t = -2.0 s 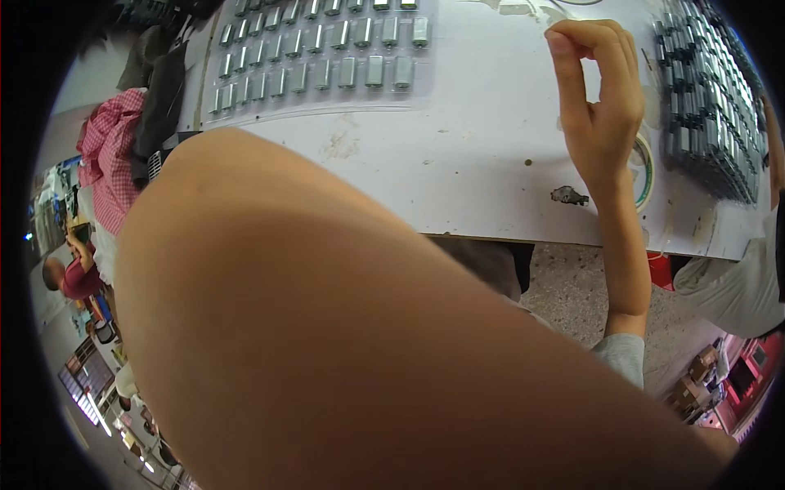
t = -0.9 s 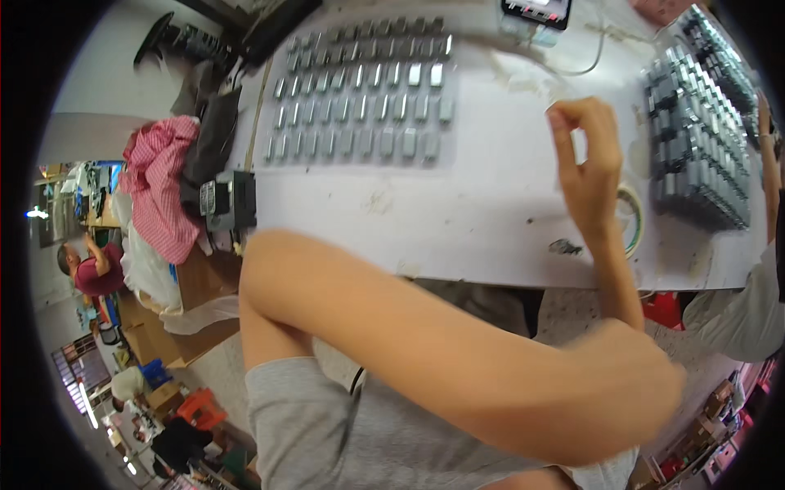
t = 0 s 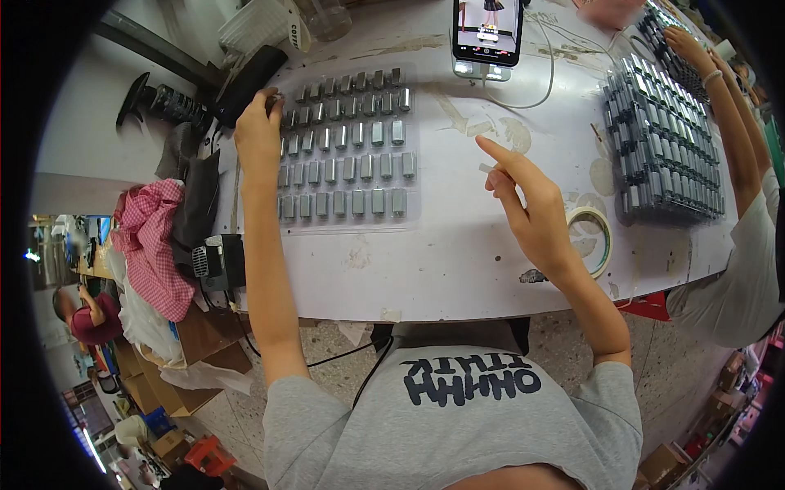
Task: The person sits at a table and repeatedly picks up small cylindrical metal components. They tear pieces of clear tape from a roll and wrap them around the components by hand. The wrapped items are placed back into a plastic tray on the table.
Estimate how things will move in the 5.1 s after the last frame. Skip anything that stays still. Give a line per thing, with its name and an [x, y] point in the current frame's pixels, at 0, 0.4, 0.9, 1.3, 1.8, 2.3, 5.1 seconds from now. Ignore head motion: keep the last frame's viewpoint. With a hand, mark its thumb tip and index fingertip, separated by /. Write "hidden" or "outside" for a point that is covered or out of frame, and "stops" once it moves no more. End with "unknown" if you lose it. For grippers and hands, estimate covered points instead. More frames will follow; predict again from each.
left hand: [278, 99]/[271, 92] [284, 103]/[273, 97] [285, 109]/[280, 99] [284, 105]/[279, 100] [283, 83]/[279, 81] [283, 81]/[280, 76] [471, 178]/[469, 171]

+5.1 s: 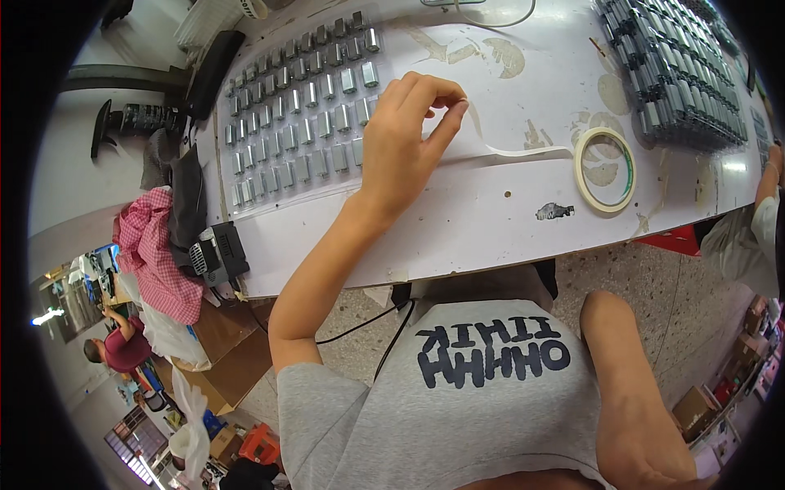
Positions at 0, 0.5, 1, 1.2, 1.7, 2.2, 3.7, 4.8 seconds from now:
left hand: [461, 108]/[457, 99] [463, 110]/[462, 103] [463, 109]/[460, 105] [458, 103]/[452, 99] [462, 108]/[457, 96] [445, 112]/[443, 105] outside [265, 68]/[262, 58]

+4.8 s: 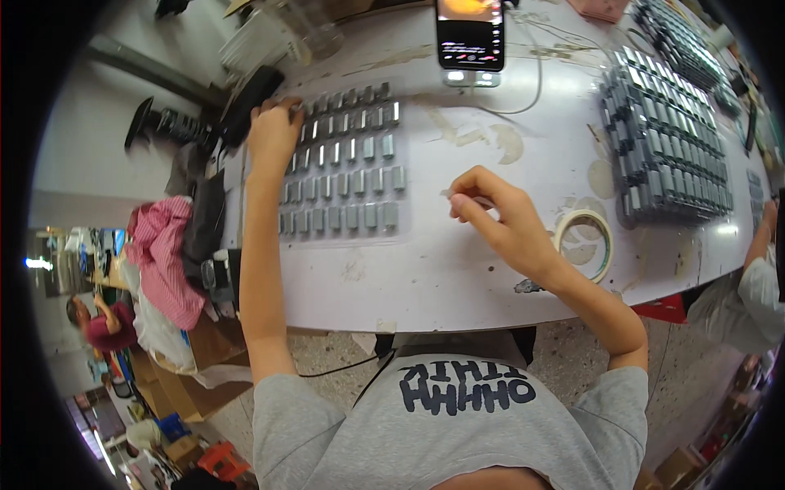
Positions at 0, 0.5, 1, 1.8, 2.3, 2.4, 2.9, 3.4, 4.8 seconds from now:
small silver metal component: [296, 108] [302, 104] [369, 68] [455, 183] [458, 208] [455, 211] [453, 221] stops
left hand: [299, 113]/[298, 102] [295, 115]/[291, 105] [323, 86]/[318, 78] [451, 212]/[452, 171] [453, 236]/[456, 182] [453, 238]/[454, 186] [461, 241]/[458, 193] [459, 242]/[459, 193] [461, 246]/[464, 198]
right hand: [458, 200]/[457, 198] [459, 195]/[456, 195] [463, 191]/[458, 190] [457, 208]/[461, 212] [473, 214]/[477, 217] [471, 216]/[477, 217] [467, 226]/[476, 226] stops

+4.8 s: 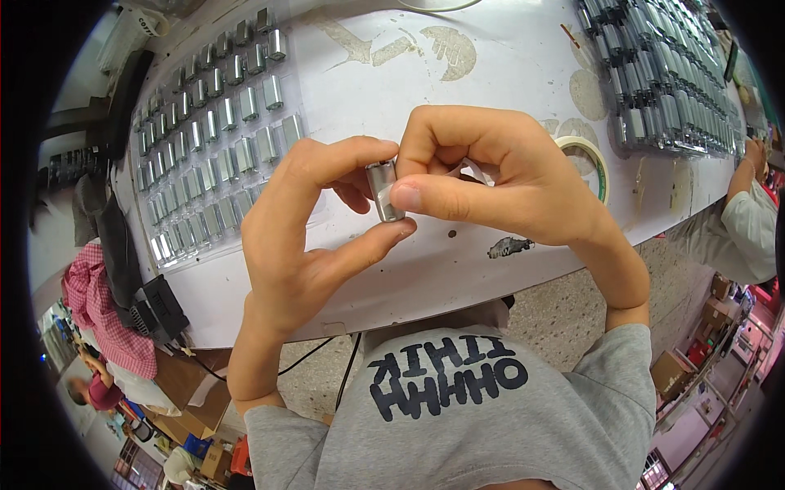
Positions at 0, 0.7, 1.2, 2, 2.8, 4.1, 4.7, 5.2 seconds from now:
roll of tape: [575, 175] [575, 175] [571, 194] [573, 176] [564, 174] [543, 169] [549, 180] [549, 178]
small silver metal component: [385, 191] [390, 189] [387, 188] [369, 208] [385, 180] [448, 71] [455, 119] [445, 117]
left hand: [402, 221]/[389, 151] [394, 205]/[395, 154] [404, 225]/[381, 147] [402, 290]/[349, 151] [365, 222]/[379, 104] [439, 103]/[439, 31] [467, 150]/[450, 82] [457, 142]/[437, 80]
right hand: [405, 199]/[417, 195] [391, 196]/[417, 182] [426, 181]/[427, 177] [392, 201]/[395, 203] [398, 181]/[406, 204] [454, 56]/[437, 85] [446, 110]/[486, 136] [439, 107]/[464, 130]

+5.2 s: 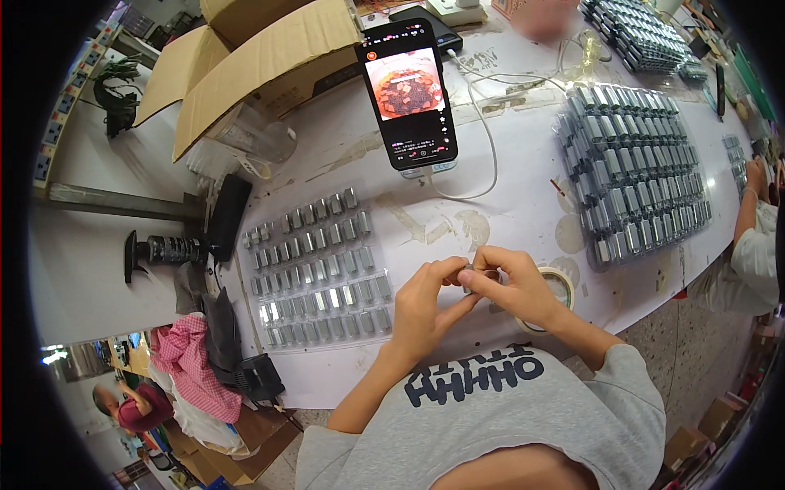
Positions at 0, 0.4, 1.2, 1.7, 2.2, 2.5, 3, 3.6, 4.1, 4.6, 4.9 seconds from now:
roll of tape: [545, 298] [544, 298] [544, 302] [536, 330] [539, 338] [537, 343] stops
small silver metal component: [469, 281] [466, 277] [462, 265] [467, 296] [465, 312] [464, 320] [469, 327] [462, 315] [455, 314] [457, 324] [458, 326]
left hand: [477, 292]/[463, 261] [475, 292]/[459, 261] [473, 278]/[456, 251] [478, 304]/[465, 277] [467, 325]/[459, 289] [473, 340]/[459, 294] [487, 362]/[454, 288] [483, 341]/[451, 290] [469, 331]/[441, 287] [476, 349]/[435, 291] [478, 350]/[439, 300]
right hand: [464, 278]/[480, 286] [463, 273]/[480, 284] [471, 258]/[479, 264] [479, 291]/[489, 303] [486, 324]/[493, 327] [488, 333]/[490, 335] [483, 331]/[489, 335] [478, 325]/[471, 320] [485, 324]/[480, 319] [487, 335]/[483, 331] [487, 333]/[482, 330]

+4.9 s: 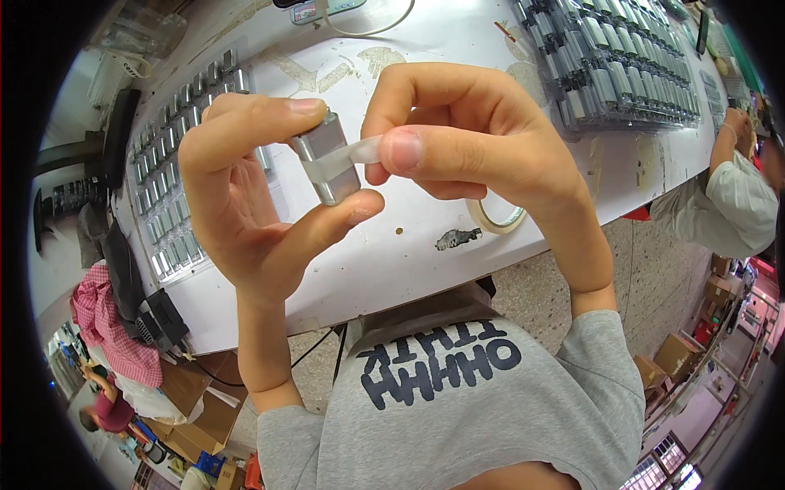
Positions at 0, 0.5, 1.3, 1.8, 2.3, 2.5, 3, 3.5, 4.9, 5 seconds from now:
roll of tape: [497, 196] [498, 194] [487, 184] [488, 186] [492, 185] [492, 185] [492, 188] [483, 199] [466, 177] [469, 178]
small silver metal component: [328, 159] [323, 152] [325, 123] [327, 131] [318, 115] [318, 115] [323, 138] [321, 164] [366, 145] [362, 142]
left hand: [385, 221]/[288, 110] [374, 197]/[292, 109] [346, 151]/[315, 87] [358, 166]/[303, 84] [342, 141]/[302, 75] [345, 143]/[300, 76] [364, 180]/[287, 84] [310, 231]/[321, 66] [370, 176]/[338, 102] [365, 178]/[332, 104]
right hand: [383, 158]/[381, 167] [393, 164]/[389, 173] [388, 132]/[402, 144] [381, 121]/[391, 136] [389, 125]/[384, 134] [380, 122]/[377, 132] [379, 132]/[377, 144] [350, 156]/[324, 157] [371, 142]/[385, 150] [379, 135]/[382, 144]

